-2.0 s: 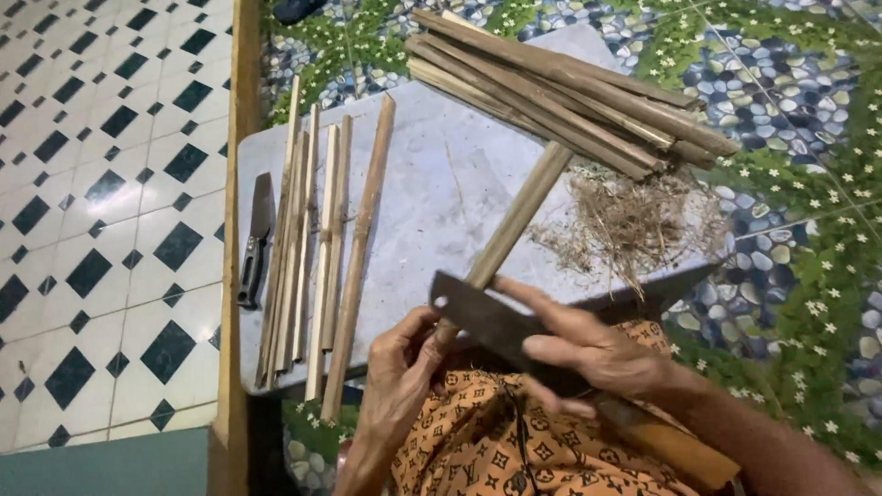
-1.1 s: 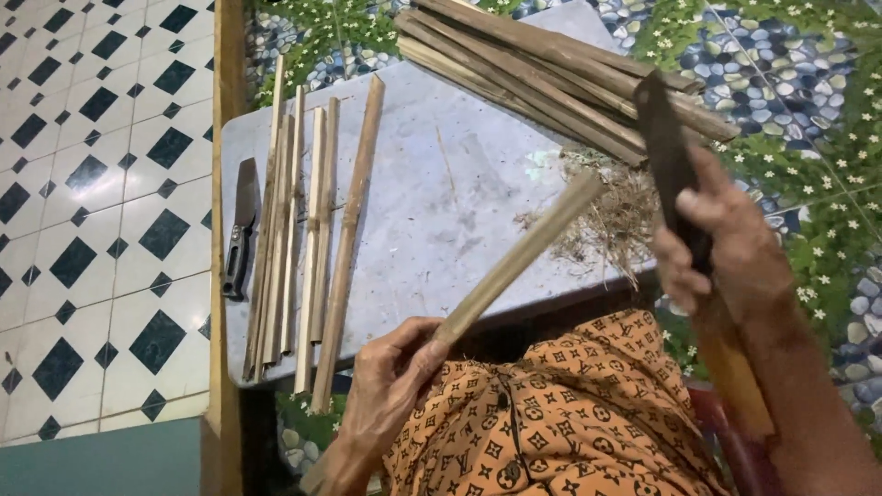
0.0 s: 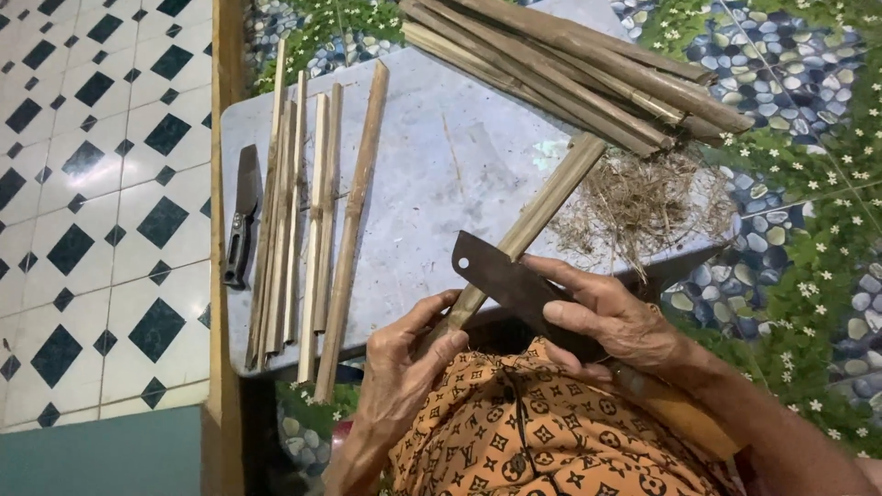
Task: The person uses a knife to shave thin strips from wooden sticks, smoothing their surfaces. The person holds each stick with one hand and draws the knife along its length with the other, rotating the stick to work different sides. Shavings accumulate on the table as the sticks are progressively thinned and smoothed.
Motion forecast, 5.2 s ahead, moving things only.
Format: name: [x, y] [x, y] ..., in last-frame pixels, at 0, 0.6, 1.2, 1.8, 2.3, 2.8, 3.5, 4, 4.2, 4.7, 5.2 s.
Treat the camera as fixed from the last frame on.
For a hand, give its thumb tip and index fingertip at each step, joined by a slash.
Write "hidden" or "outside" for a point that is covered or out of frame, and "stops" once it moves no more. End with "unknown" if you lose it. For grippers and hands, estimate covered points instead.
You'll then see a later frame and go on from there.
cleaver with wooden handle: [572, 335] [545, 356] [632, 275] [556, 331] [524, 366] [603, 271] [593, 281] [569, 300] [562, 328] [533, 359] [562, 336]
wide flat bamboo stick: [462, 310] [451, 323] [452, 328] [437, 308] [440, 307] [432, 330] [434, 325] [416, 312] [424, 317] [435, 325] [437, 344]
left hand: [463, 335]/[456, 292] [453, 333]/[437, 307] [457, 339]/[448, 314] [422, 326]/[442, 290] [432, 338]/[443, 324] [433, 349]/[436, 306] [418, 342]/[424, 310] [398, 331]/[408, 281] [404, 335]/[421, 285] [415, 342]/[438, 304] [417, 350]/[442, 312]
right hand: [552, 314]/[515, 257] [518, 328]/[484, 275] [617, 231]/[591, 197] [531, 306]/[495, 258] [494, 342]/[463, 283] [573, 242]/[549, 191] [569, 242]/[555, 191] [547, 258]/[527, 215] [532, 288]/[499, 245] [503, 340]/[472, 336] [529, 306]/[503, 295]

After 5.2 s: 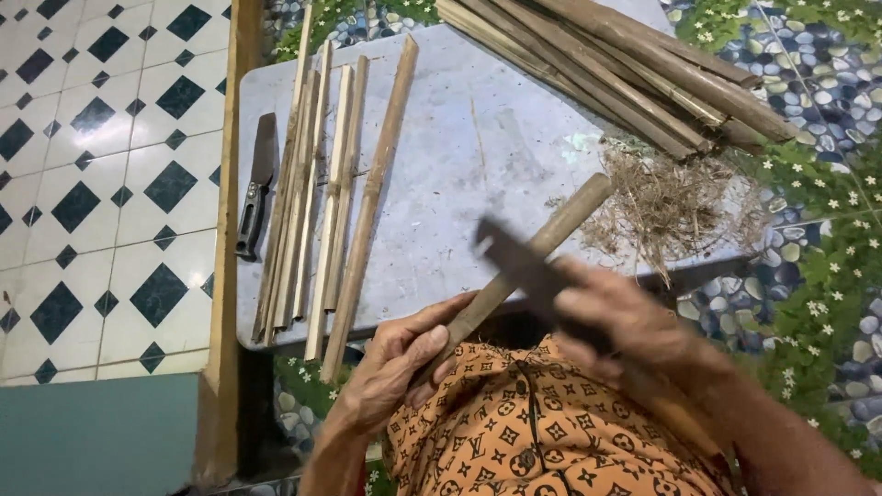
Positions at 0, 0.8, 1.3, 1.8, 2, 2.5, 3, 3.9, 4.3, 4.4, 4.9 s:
cleaver with wooden handle: [590, 331] [595, 318] [592, 320] [627, 290] [621, 295] [657, 293] [645, 283] [632, 297] [677, 262] [671, 261] [729, 246]
wide flat bamboo stick: [459, 328] [452, 327] [453, 326] [450, 327] [452, 330] [476, 255] [496, 239] [493, 246] [473, 253] [470, 253] [448, 262]
left hand: [441, 333]/[465, 296] [436, 333]/[459, 295] [435, 331]/[454, 293] [434, 331]/[457, 299] [435, 333]/[459, 300] [468, 300]/[472, 224] [445, 284]/[461, 223] [442, 284]/[466, 236] [431, 292]/[449, 240] [425, 293]/[447, 240] [401, 303]/[423, 255]
right hand: [560, 297]/[529, 283] [570, 283]/[536, 266] [571, 282]/[535, 268] [603, 257]/[565, 240] [602, 254]/[566, 236] [644, 242]/[593, 186] [631, 232]/[599, 176] [610, 258]/[580, 202] [662, 222]/[636, 161] [661, 223]/[637, 159] [716, 185]/[684, 139]

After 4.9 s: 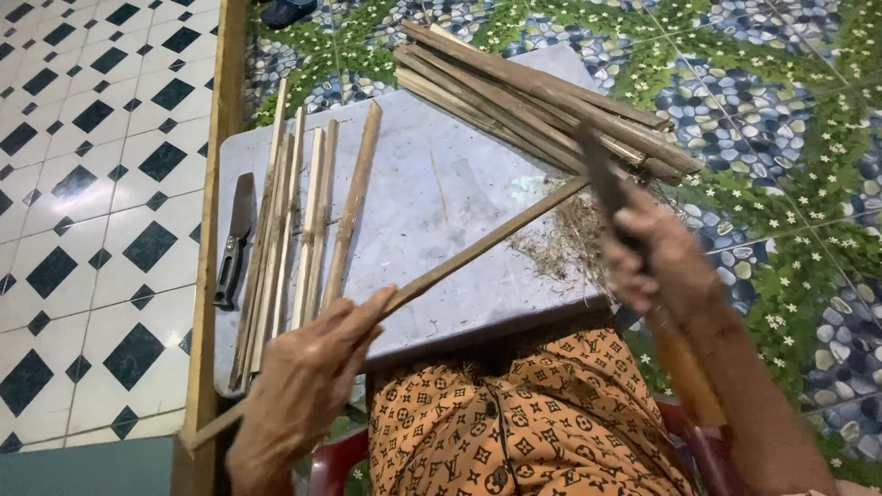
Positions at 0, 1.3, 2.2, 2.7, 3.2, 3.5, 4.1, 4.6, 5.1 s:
cleaver with wooden handle: [639, 262] [646, 258] [538, 342] [612, 261] [540, 296] [515, 315] [504, 323] stops
wide flat bamboo stick: [407, 293] [353, 279] [424, 275] [378, 246] [357, 233] [355, 249] [329, 243] [327, 240] [342, 214]
left hand: [366, 334]/[383, 288] [346, 319]/[345, 270] [390, 316]/[400, 279] unknown
right hand: [619, 212]/[595, 177] [631, 208]/[612, 183] [513, 315]/[489, 291] [606, 205]/[591, 175] [519, 258]/[507, 235] [481, 276]/[469, 252] [473, 289]/[465, 263] stops

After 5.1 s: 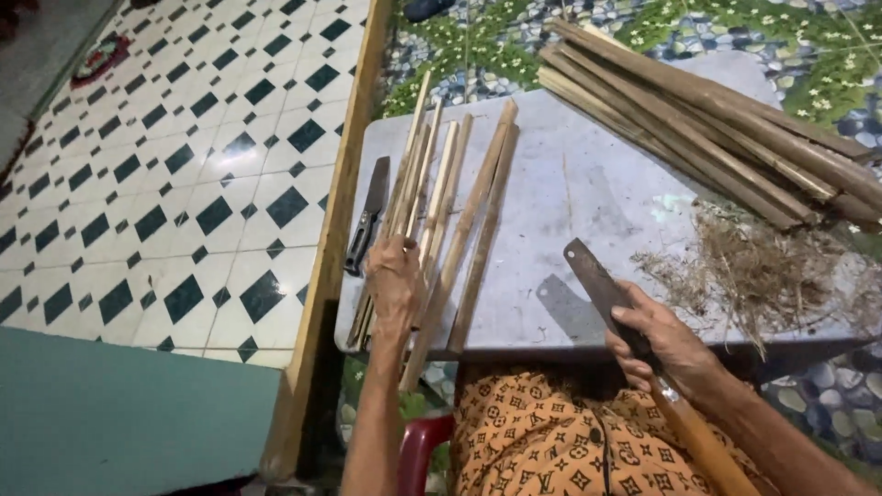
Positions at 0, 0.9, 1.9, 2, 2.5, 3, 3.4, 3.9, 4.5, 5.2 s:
cleaver with wooden handle: [639, 350] [645, 357] [774, 318] [766, 317] [672, 362] [663, 378] [674, 368] [718, 352] [734, 351] [767, 344]
narrow pale bamboo stick: [430, 234] [424, 254] [600, 239] [597, 248] [575, 281] [611, 279] [614, 283] [606, 291] [610, 295] [608, 305]
left hand: [412, 246]/[410, 248] [430, 249]/[421, 249] [515, 270]/[523, 259] [518, 281]/[526, 270] [552, 295]/[548, 292] [562, 301]/[569, 260] [570, 303]/[553, 260] [571, 313]/[569, 300] [582, 318]/[582, 301] [581, 328]/[584, 307]
right hand: [614, 310]/[601, 282] [613, 314]/[599, 284] [783, 269]/[735, 241] [774, 269]/[740, 220] [656, 319]/[623, 267] [636, 340]/[603, 291] [656, 334]/[616, 293] [700, 317]/[664, 271] [714, 317]/[684, 278] [755, 304]/[711, 266]

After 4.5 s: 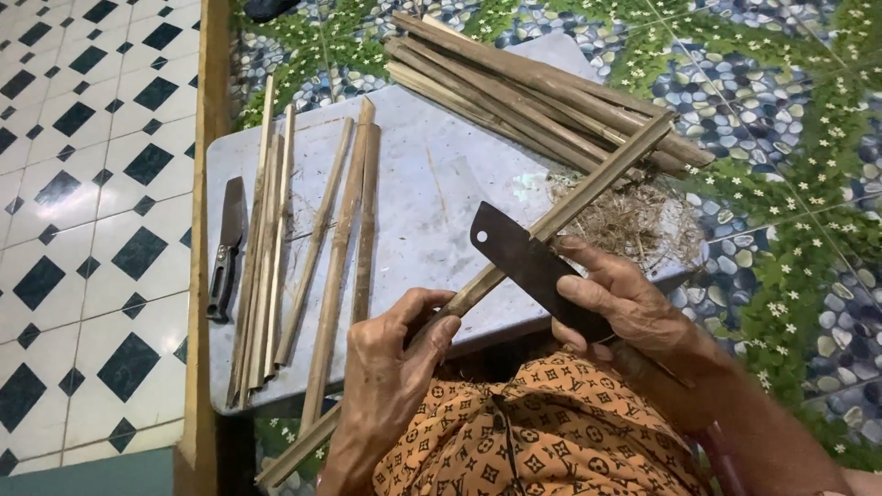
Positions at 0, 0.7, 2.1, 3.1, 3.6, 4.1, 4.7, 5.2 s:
cleaver with wooden handle: [586, 317] [608, 305] [535, 366] [750, 235] [617, 284] [563, 296] [553, 310] [541, 316]
narrow pale bamboo stick: [475, 289] [476, 299] [443, 309] [411, 333] [408, 238] [413, 243] [450, 255] [447, 260]
left hand: [454, 319]/[452, 301] [456, 328]/[455, 306] [426, 339]/[430, 329] [393, 368]/[393, 349] [384, 287]/[370, 261] [385, 286]/[382, 252] [415, 297]/[411, 268] [408, 295]/[417, 265]
right hand: [565, 290]/[535, 258] [592, 271]/[554, 242] [513, 345]/[469, 303] [753, 174]/[740, 127] [597, 239]/[558, 191] [538, 256]/[498, 194] [523, 272]/[496, 254] [512, 279]/[493, 264]

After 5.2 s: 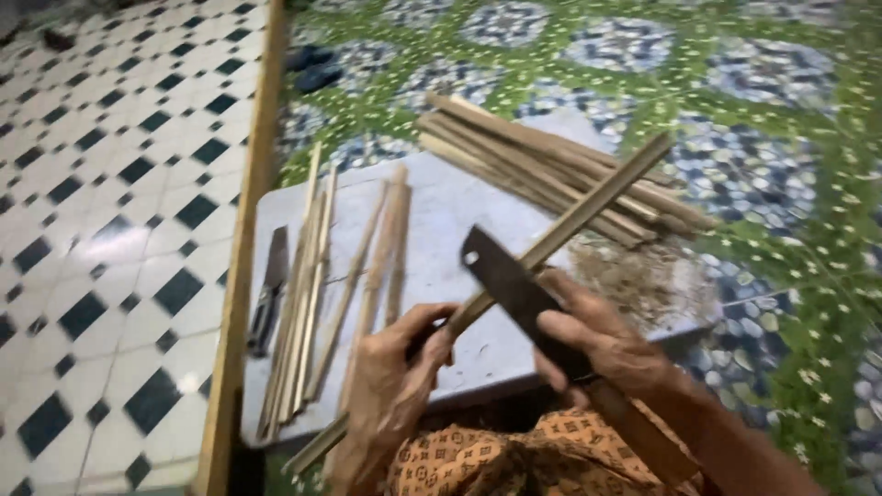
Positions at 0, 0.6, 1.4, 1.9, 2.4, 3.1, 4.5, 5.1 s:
cleaver with wooden handle: [568, 355] [578, 357] [567, 364] [663, 292] [576, 351] [551, 367] [590, 319] [683, 260]
narrow pale bamboo stick: [482, 300] [500, 289] [518, 276] [513, 287] [502, 288] [473, 297] [468, 300] [450, 275]
left hand: [446, 330]/[454, 304] [460, 334]/[469, 319] [469, 328]/[467, 315] [464, 342]/[467, 320] [459, 336]/[454, 320] [443, 328]/[442, 311] [454, 321]/[446, 302] [416, 315]/[417, 273]
right hand: [542, 320]/[523, 306] [548, 318]/[515, 288] [540, 337]/[504, 302] [654, 246]/[617, 227] [554, 323]/[522, 321] [527, 340]/[492, 333] [565, 278]/[536, 276] [687, 209]/[676, 218]

